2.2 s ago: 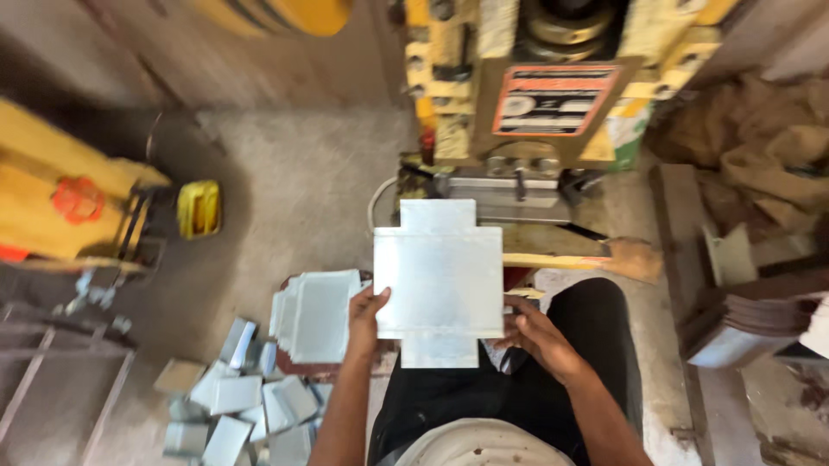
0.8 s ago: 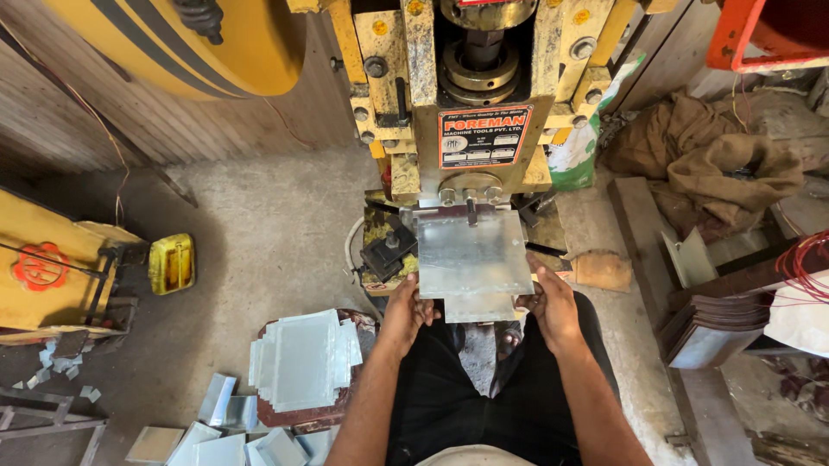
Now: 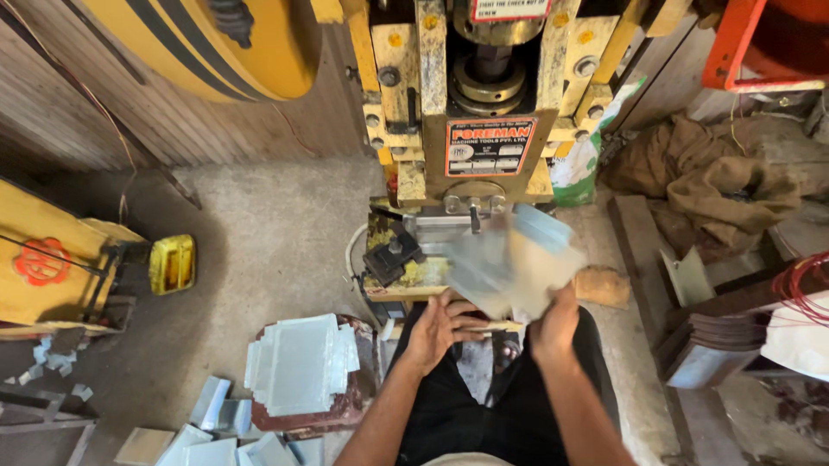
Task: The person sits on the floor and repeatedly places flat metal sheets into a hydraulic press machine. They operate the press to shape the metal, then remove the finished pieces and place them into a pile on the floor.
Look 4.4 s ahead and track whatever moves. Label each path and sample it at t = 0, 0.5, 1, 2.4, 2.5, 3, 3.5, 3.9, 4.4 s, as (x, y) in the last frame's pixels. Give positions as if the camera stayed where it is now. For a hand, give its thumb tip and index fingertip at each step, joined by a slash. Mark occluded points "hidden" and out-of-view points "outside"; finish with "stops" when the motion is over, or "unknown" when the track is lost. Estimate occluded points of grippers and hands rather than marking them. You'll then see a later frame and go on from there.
notched galvanized metal sheet: (513, 264) (482, 269) (469, 260) (464, 256) (465, 255) (469, 256) (476, 248) (494, 290) (474, 245)
left hand: (430, 295)/(462, 279) (440, 297)/(441, 293) (416, 289)/(429, 293) (437, 287)/(436, 274) (434, 288)/(432, 271) (449, 330)/(463, 326) (485, 264)/(491, 278) (453, 293)/(465, 305) (439, 277)/(420, 251)
right hand: (552, 282)/(536, 275) (547, 306)/(554, 285) (520, 294)/(521, 269) (492, 295)/(488, 294) (489, 294)/(484, 295) (490, 294)/(486, 295) (517, 292)/(504, 288) (554, 266)/(525, 262) (490, 278)/(520, 242)

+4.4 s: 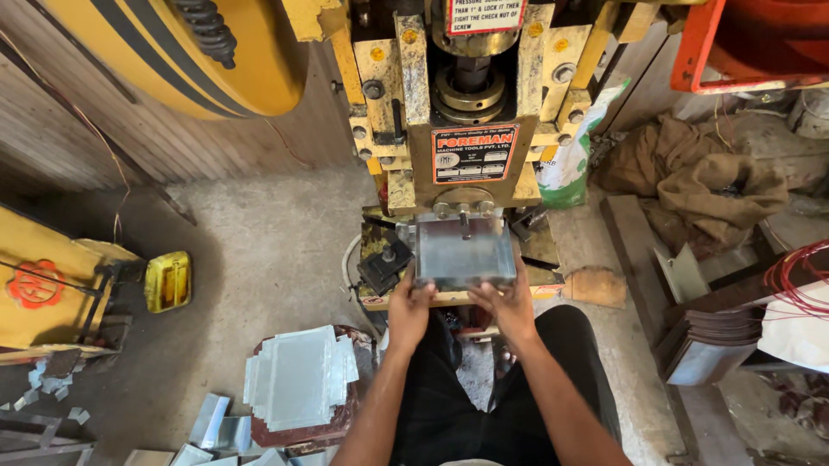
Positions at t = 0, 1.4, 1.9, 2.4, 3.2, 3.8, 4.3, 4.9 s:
notched galvanized metal sheet: (465, 252) (453, 294) (269, 437) outside (161, 430) stops
notched galvanized metal sheet: (299, 377) (299, 377) (299, 377) (299, 377) (300, 373) (302, 305) (486, 320) (471, 278)
left hand: (433, 286)/(414, 260) (426, 307)/(434, 306) (325, 422)/(332, 421) (278, 438)/(282, 440) (284, 391)/(275, 398) (285, 367)/(265, 356) (450, 338)/(461, 330) (424, 303)/(430, 303)
right hand: (483, 285)/(512, 249) (525, 290)/(538, 274) (393, 373)/(384, 365) (400, 356)/(394, 356) (460, 345)/(450, 347) (472, 345)/(460, 348) (541, 330)/(518, 316) (523, 298)/(527, 275)

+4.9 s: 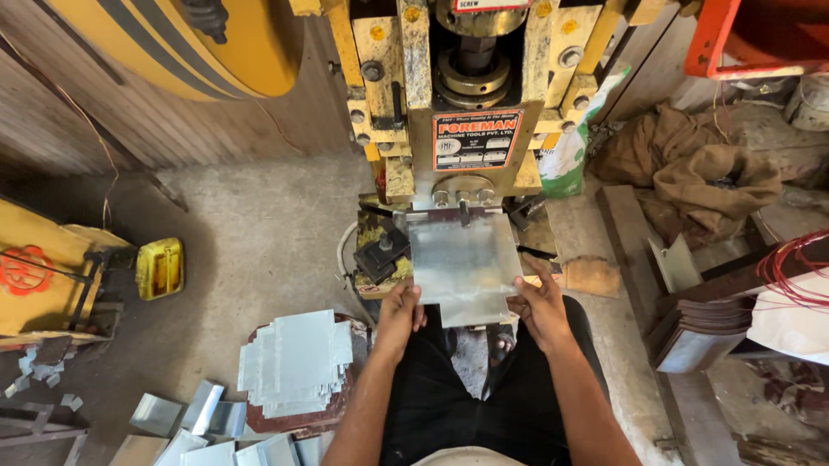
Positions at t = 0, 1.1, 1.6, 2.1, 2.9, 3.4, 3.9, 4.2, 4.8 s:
notched galvanized metal sheet: (465, 263) (501, 258) (464, 266) (465, 257) (469, 242) (461, 254) stops
left hand: (418, 288)/(425, 288) (411, 285)/(453, 279) (427, 294)/(429, 287) (419, 290)/(421, 275) (411, 273)/(446, 272) (425, 289)/(426, 277) (427, 288)/(430, 285) (446, 336)/(458, 343) (470, 270)/(480, 291)
right hand: (517, 282)/(521, 259) (529, 283)/(520, 272) (525, 297)/(531, 276) (520, 275)/(517, 259) (530, 244)/(520, 246) (471, 296)/(464, 295) (470, 290)/(468, 288) (470, 293)/(467, 295) (532, 283)/(501, 285)

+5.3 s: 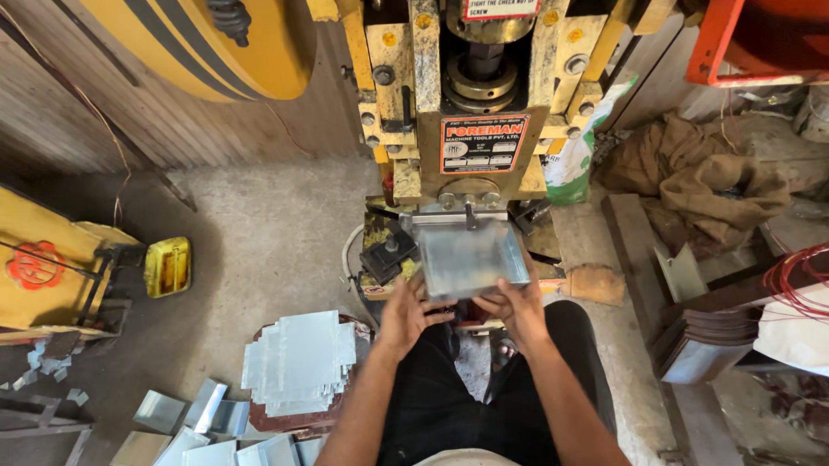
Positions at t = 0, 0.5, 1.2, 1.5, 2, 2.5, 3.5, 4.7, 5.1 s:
notched galvanized metal sheet: (471, 259) (472, 240) (471, 249) (466, 278) (360, 357) outside outside outside hidden
notched galvanized metal sheet: (301, 360) (301, 360) (301, 360) (301, 360) (301, 360) (301, 360) (300, 373) (292, 299) (435, 323)
left hand: (408, 279)/(429, 270) (437, 276)/(424, 249) (435, 278)/(420, 246) (428, 307)/(428, 289) (346, 392)/(355, 399) (300, 404)/(299, 397) (359, 391)/(355, 384) (290, 343)/(289, 340) (397, 346)/(413, 333)
right hand: (498, 285)/(519, 252) (492, 275)/(517, 241) (491, 271)/(511, 242) (522, 281)/(521, 272) (399, 360)/(393, 340) (387, 366)/(381, 363) (425, 351)/(419, 349) (437, 335)/(428, 335) (507, 311)/(476, 318)

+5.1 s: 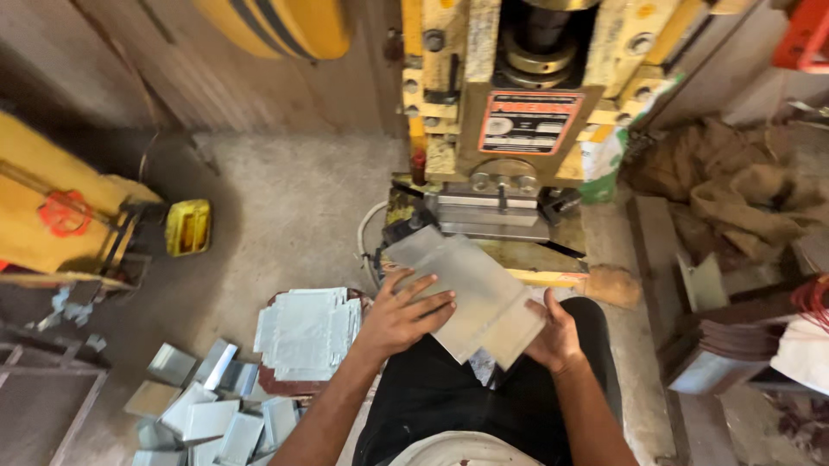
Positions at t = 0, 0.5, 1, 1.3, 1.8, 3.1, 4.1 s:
notched galvanized metal sheet: (469, 296) (495, 263) (497, 257) (496, 256) (492, 254) stops
left hand: (429, 314)/(448, 303) (453, 279)/(459, 287) (451, 279)/(455, 270) (444, 278)/(450, 272) (434, 267)/(448, 269) (455, 269)/(458, 262) (426, 262)/(453, 272)
right hand: (542, 295)/(507, 299) (526, 310)/(531, 278) (532, 294)/(542, 272) (537, 292)/(551, 265) (560, 275)/(546, 261) (554, 288)/(545, 279) (575, 272)/(536, 275)

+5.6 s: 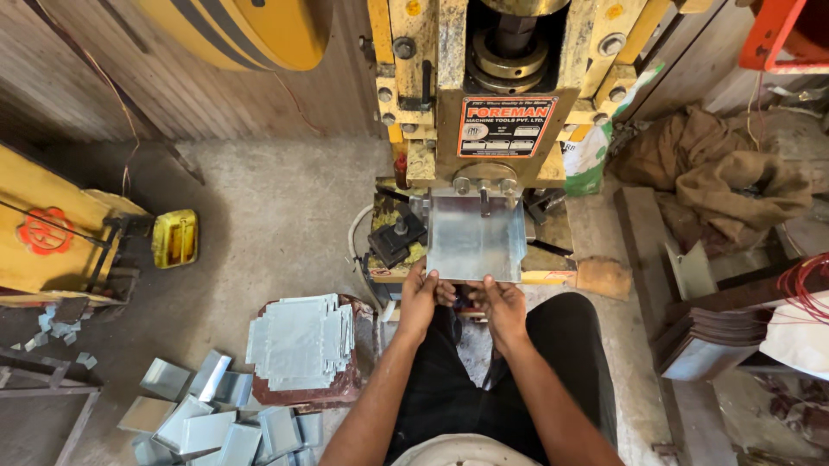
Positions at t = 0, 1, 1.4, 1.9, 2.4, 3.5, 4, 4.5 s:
notched galvanized metal sheet: (475, 239) (474, 230) (490, 284) (479, 228) (472, 222) (478, 223) (467, 280) (331, 368)
left hand: (434, 271)/(436, 255) (482, 247)/(491, 266) (434, 267)/(452, 279) (451, 263)/(432, 230) (434, 256)/(421, 230) (443, 250)/(425, 221) (410, 297)/(421, 301) (318, 395)/(324, 395)
right hand: (488, 278)/(477, 280) (533, 279)/(505, 281) (563, 260)/(528, 248) (495, 264)/(525, 230) (496, 259)/(519, 228) (506, 247)/(530, 217) (505, 291)/(519, 275) (367, 371)/(360, 361)

